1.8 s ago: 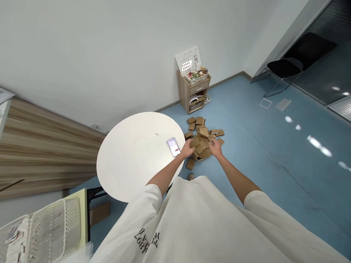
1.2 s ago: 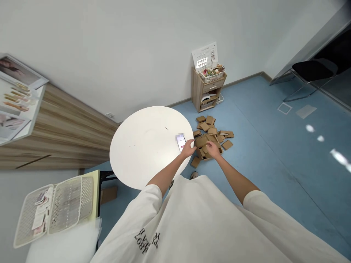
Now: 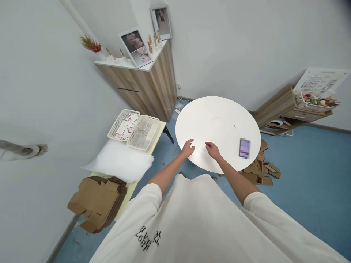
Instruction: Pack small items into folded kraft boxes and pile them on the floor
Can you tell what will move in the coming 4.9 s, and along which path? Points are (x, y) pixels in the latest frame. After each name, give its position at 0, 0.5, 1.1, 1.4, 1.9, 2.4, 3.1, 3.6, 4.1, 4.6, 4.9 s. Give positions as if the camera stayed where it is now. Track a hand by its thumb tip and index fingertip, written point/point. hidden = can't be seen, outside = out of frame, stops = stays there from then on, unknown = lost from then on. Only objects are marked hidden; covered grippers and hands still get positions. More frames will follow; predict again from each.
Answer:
small clear plastic case: hidden hidden hidden hidden hidden hidden (142, 136) (151, 128) (190, 131) (212, 140) (212, 140)
left hand: (194, 147)/(194, 140) (177, 145)/(176, 140) (159, 145)/(159, 139) (145, 144)/(147, 138) (143, 145)/(146, 139) (141, 145)/(145, 140) (139, 140)/(138, 132) (148, 133)/(148, 124) (186, 134)/(188, 126) (207, 145)/(210, 141) (208, 146)/(210, 142)
right hand: (207, 147)/(205, 143) (190, 142)/(187, 140) (171, 139)/(168, 139) (153, 139)/(151, 138) (147, 140)/(147, 141) (147, 140)/(148, 141) (145, 134)/(147, 133) (156, 127)/(156, 126) (196, 131)/(195, 130) (217, 144)/(215, 141) (216, 146)/(214, 143)

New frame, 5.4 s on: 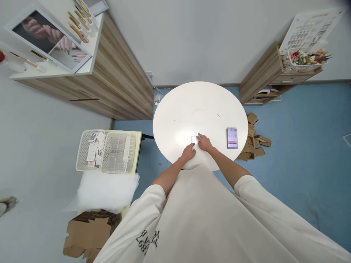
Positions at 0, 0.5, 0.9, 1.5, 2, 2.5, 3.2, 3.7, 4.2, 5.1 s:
left hand: (194, 151)/(195, 144) (194, 148)/(195, 138) (189, 147)/(190, 140) (189, 148)/(189, 142) (190, 147)/(189, 141) (189, 143)/(189, 143) (189, 144)/(189, 141) (189, 144)/(190, 142) (189, 145)/(189, 143) (191, 151)/(190, 144)
right hand: (200, 142)/(196, 138) (200, 152)/(198, 145) (200, 149)/(199, 146) (200, 146)/(199, 140) (198, 146)/(197, 142) (198, 143)/(195, 144) (198, 144)/(195, 143) (197, 145)/(195, 147) (198, 149)/(195, 147) (200, 149)/(197, 145)

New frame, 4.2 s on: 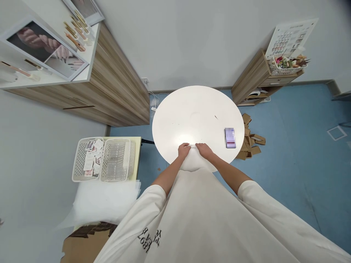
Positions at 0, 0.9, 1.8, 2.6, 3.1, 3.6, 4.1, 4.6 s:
card of blue press-on nails: hidden hidden hidden hidden hidden hidden (82, 160) (145, 149)
left hand: (190, 147)/(189, 145) (192, 153)/(190, 146) (157, 159)/(156, 154) (91, 174)/(92, 169) (95, 171)/(94, 164) (97, 170)/(94, 164) (93, 157)/(83, 150) (149, 152)/(145, 141)
right hand: (199, 150)/(196, 148) (201, 150)/(197, 147) (178, 150)/(174, 148) (119, 168)/(116, 167) (111, 166)/(108, 165) (113, 164)/(111, 164) (113, 161)/(113, 160) (153, 149)/(154, 146)

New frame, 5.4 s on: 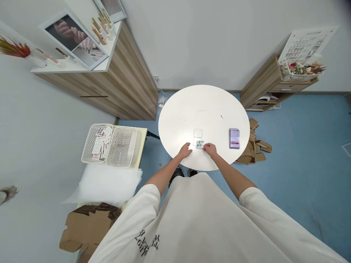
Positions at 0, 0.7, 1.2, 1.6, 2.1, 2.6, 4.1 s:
small clear plastic case: (198, 137) (198, 137) (197, 138) (197, 138) (196, 137) (195, 140) (172, 135)
card of blue press-on nails: (200, 144) (198, 141) (197, 140) (197, 140) (195, 140) (195, 139) (172, 135)
left hand: (192, 151)/(191, 144) (192, 142)/(192, 137) (194, 138)/(194, 133) (194, 137)/(194, 132) (193, 135)/(193, 130) (188, 143)/(191, 138) (165, 147)/(171, 140)
right hand: (204, 147)/(204, 146) (205, 142)/(202, 140) (204, 139)/(201, 137) (202, 140)/(200, 137) (202, 135)/(202, 129) (200, 145)/(198, 139) (176, 147)/(174, 137)

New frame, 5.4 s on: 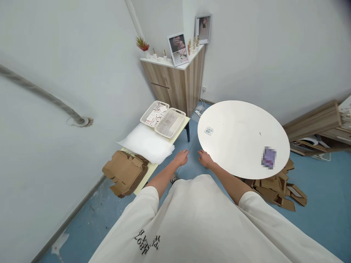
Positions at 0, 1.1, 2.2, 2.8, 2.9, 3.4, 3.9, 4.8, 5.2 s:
translucent bubble wrap sheet: (147, 143) (144, 141) (172, 148) (218, 146) (222, 145) (229, 140) (225, 137) (228, 136) (228, 136)
left hand: (186, 157)/(189, 152) (157, 156)/(160, 155) (180, 154)/(184, 151) (213, 150)/(215, 148) (215, 150)/(217, 149) (220, 150)/(221, 145) (215, 144)/(217, 144) (214, 134)/(217, 132) (209, 132)/(213, 130)
right hand: (200, 158)/(198, 151) (167, 157)/(168, 152) (195, 145)/(193, 142) (235, 140)/(229, 138) (238, 139)/(233, 136) (238, 144)/(236, 139) (222, 153)/(220, 148) (229, 154)/(228, 149) (230, 155)/(229, 150)

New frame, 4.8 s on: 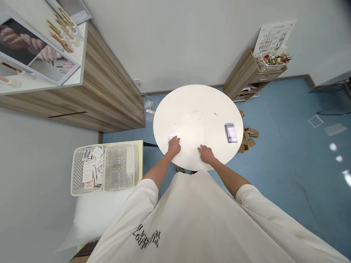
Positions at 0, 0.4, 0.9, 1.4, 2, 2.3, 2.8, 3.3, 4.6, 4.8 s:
small clear plastic case: (171, 140) (172, 140) (192, 145) (193, 145) (193, 145) (193, 145) (196, 144) (196, 150) (196, 143) (198, 144)
card of blue press-on nails: (171, 140) (172, 140) (192, 145) (193, 145) (193, 145) (193, 145) hidden hidden hidden hidden
translucent bubble wrap sheet: (190, 139) (190, 139) (190, 139) (195, 138) (192, 137) (194, 136) (194, 137) (195, 141) stops
left hand: (178, 145)/(180, 139) (172, 146)/(175, 140) (188, 149)/(193, 143) (189, 150)/(193, 145) (187, 142)/(188, 139) (191, 154)/(194, 154) (189, 150)/(193, 146) (193, 155)/(194, 150) (191, 149)/(194, 140) (192, 150)/(193, 140)
right hand: (202, 156)/(198, 149) (204, 157)/(200, 150) (201, 159)/(199, 155) (203, 158)/(200, 157) (202, 147)/(201, 147) (202, 144)/(201, 145) (202, 143)/(201, 142) (201, 155)/(196, 151) (200, 141)/(199, 138) (203, 145)/(206, 143)

